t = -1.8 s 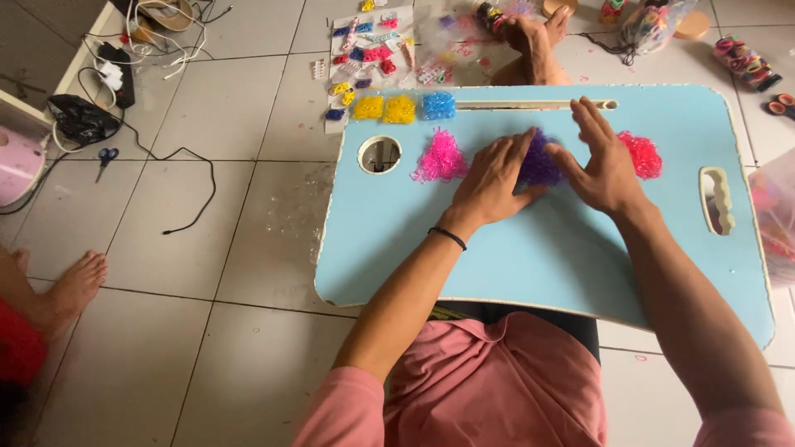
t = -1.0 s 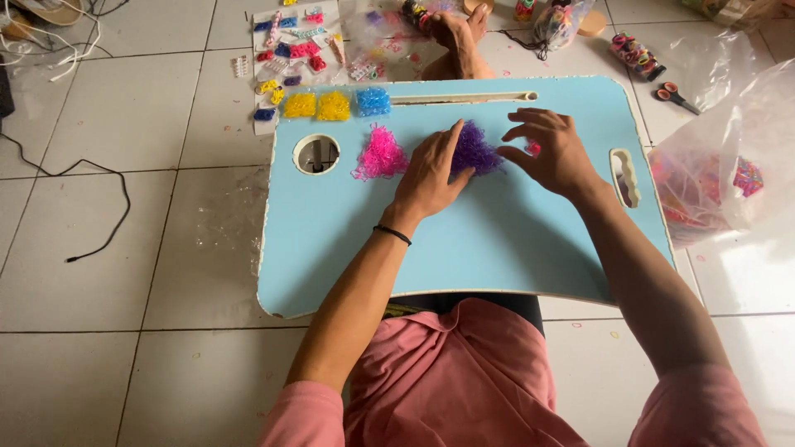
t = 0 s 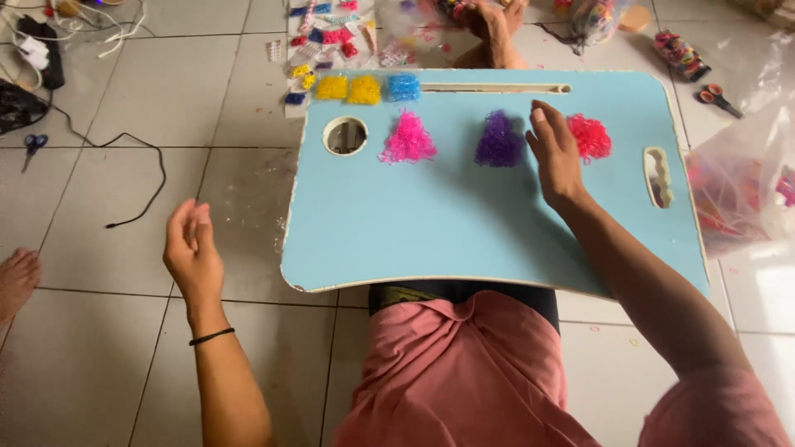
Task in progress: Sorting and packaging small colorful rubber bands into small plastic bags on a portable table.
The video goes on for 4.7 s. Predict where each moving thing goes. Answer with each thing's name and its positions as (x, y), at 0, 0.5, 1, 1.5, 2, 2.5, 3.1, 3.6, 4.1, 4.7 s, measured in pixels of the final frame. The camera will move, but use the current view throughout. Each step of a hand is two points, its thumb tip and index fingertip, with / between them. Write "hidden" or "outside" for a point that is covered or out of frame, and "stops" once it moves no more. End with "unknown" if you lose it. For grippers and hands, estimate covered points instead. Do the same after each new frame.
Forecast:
small clear plastic bag: hidden hidden hidden (397, 179) (457, 151) (450, 155) (452, 179) (460, 178) (451, 186) (443, 189)
left hand: (204, 217)/(192, 201) (289, 261)/(267, 264) (250, 266)/(252, 260) (394, 181)/(391, 172) (426, 154)/(427, 157) (415, 143)/(421, 146) (436, 153)/(442, 153) (448, 176)/(448, 176) (447, 170)/(442, 183) (447, 172)/(436, 190)
right hand: (539, 111)/(536, 100) (417, 246)/(437, 255) (428, 222)/(450, 244) (445, 204)/(438, 171) (493, 143)/(491, 152) (483, 149)/(482, 157) (446, 196)/(455, 158) (450, 185)/(457, 152) (449, 201)/(457, 169) (452, 191)/(456, 186)

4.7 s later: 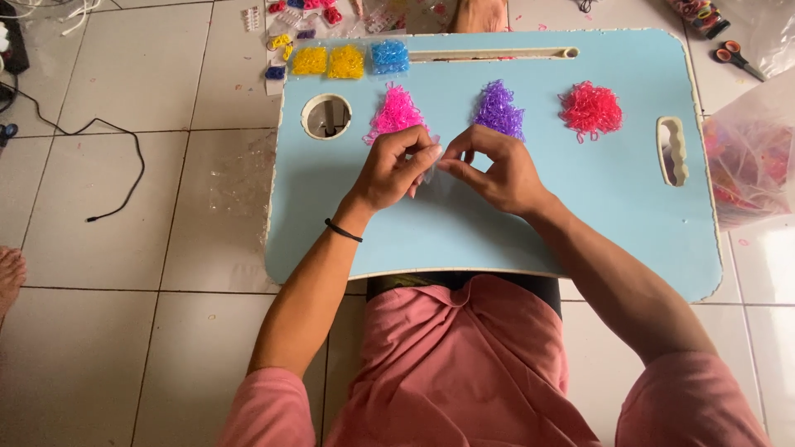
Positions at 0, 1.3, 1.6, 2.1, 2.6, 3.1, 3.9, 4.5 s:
small clear plastic bag: (432, 165) (441, 154) (442, 155) (448, 163) (454, 171) (445, 162) (442, 148) (345, 109)
left hand: (436, 147)/(425, 167) (469, 173)/(450, 133) (459, 152)/(450, 118) (462, 165)/(461, 149) (455, 166)/(458, 150) (460, 175)/(451, 139) (467, 178)/(443, 106) (376, 101)/(354, 87)
right hand: (442, 167)/(446, 162) (452, 153)/(458, 154) (445, 157)/(445, 154) (430, 199)/(428, 191) (441, 191)/(441, 174) (458, 162)/(452, 162) (462, 154)/(451, 143) (468, 140)/(469, 118)

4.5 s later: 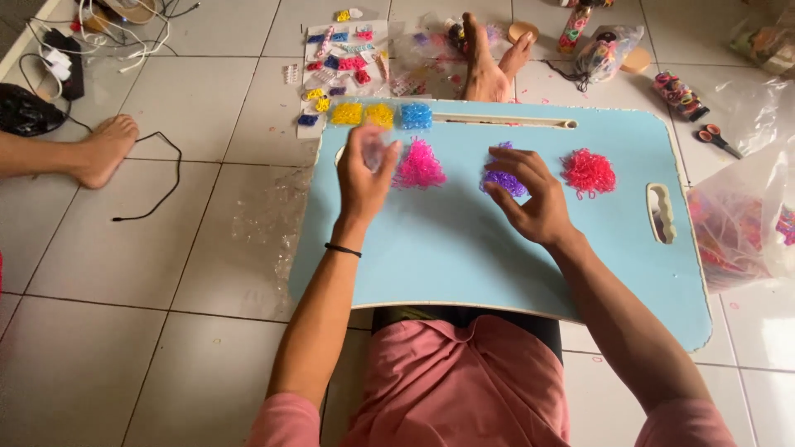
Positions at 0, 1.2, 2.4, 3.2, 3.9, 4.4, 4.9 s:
small clear plastic bag: (373, 151) (351, 154) (369, 164) (359, 159) (360, 158) (363, 159) (373, 165)
left hand: (401, 146)/(382, 134) (370, 151)/(352, 139) (391, 164)/(375, 155) (380, 161)/(360, 141) (382, 162)/(363, 140) (387, 164)/(367, 140) (395, 167)/(378, 143)
right hand: (482, 186)/(483, 167) (415, 122)/(409, 108) (380, 143)/(379, 137) (428, 153)/(427, 152) (433, 143)/(431, 140) (410, 132)/(408, 125) (383, 149)/(382, 146)

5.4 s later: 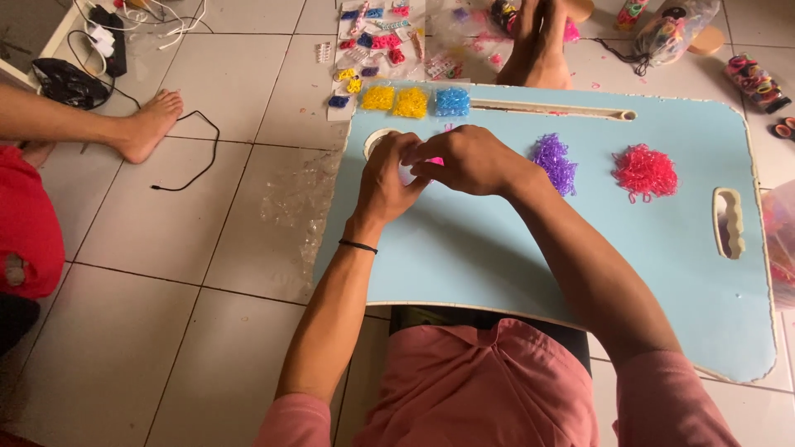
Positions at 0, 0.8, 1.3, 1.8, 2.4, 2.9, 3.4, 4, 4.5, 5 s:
small clear plastic bag: (407, 170) (394, 152) (405, 156) (405, 161) (409, 158) (407, 140) (406, 142) (416, 152) stops
left hand: (433, 167)/(423, 147) (418, 149)/(400, 139) (430, 157)/(412, 142) (425, 160)/(415, 143) (413, 151)/(414, 133) (409, 149)/(404, 142) (408, 148)/(404, 143) (422, 167)/(413, 155) (426, 165)/(421, 154) (426, 167)/(420, 157)
right hand: (422, 169)/(413, 164) (480, 138)/(479, 137) (440, 130)/(433, 122) (414, 145)/(410, 141) (454, 133)/(446, 121) (474, 141)/(474, 132) (482, 132)/(475, 129) (465, 126)/(464, 117) (449, 123)/(453, 136) (435, 153)/(438, 139)

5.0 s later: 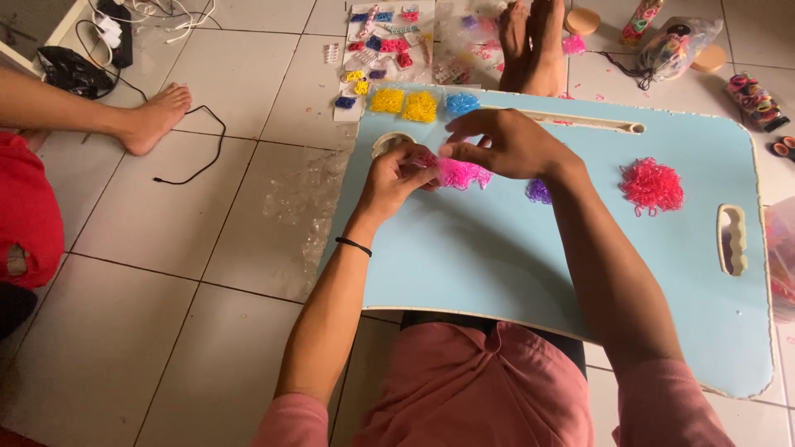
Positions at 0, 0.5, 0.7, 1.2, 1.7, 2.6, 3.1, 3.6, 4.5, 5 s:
small clear plastic bag: (425, 156) (410, 143) (407, 144) (419, 154) (429, 164) (438, 181) (430, 163) (436, 163) (436, 183) (414, 163)
left hand: (436, 170)/(430, 160) (416, 149)/(407, 138) (416, 149)/(410, 134) (430, 163)/(426, 143) (443, 180)/(440, 160) (448, 187)/(450, 168) (437, 174)/(438, 173) (435, 167)/(438, 170) (454, 199)/(440, 195) (442, 168)/(426, 157)
right hand: (448, 157)/(450, 143) (473, 154)/(477, 146) (476, 159)/(475, 152) (488, 119)/(482, 110) (449, 138)/(449, 131) (429, 183)/(454, 180) (455, 159)/(463, 169) (459, 159)/(461, 169) (442, 196)/(427, 198) (471, 148)/(475, 145)

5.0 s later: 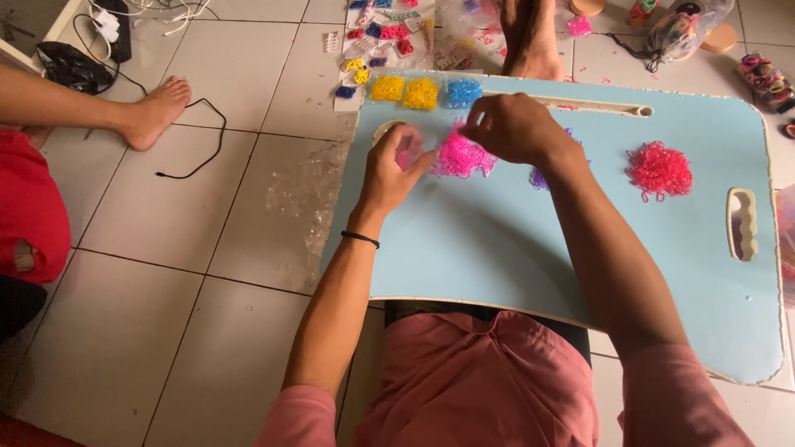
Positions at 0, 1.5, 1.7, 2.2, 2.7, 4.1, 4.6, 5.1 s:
small clear plastic bag: (409, 149) (414, 154) (417, 156) (417, 158) (415, 159) (394, 141) (394, 147) (397, 141)
left hand: (438, 153)/(421, 143) (444, 163)/(427, 145) (444, 164)/(427, 148) (446, 165)/(430, 151) (443, 167)/(434, 149) (405, 140)/(403, 134) (407, 143)/(404, 136) (412, 152)/(408, 139)
right hand: (467, 132)/(471, 130) (435, 139)/(427, 130) (432, 142)/(424, 136) (434, 147)/(423, 143) (435, 170)/(418, 166) (480, 134)/(472, 139) (474, 145)/(464, 140) (453, 108)/(446, 104)

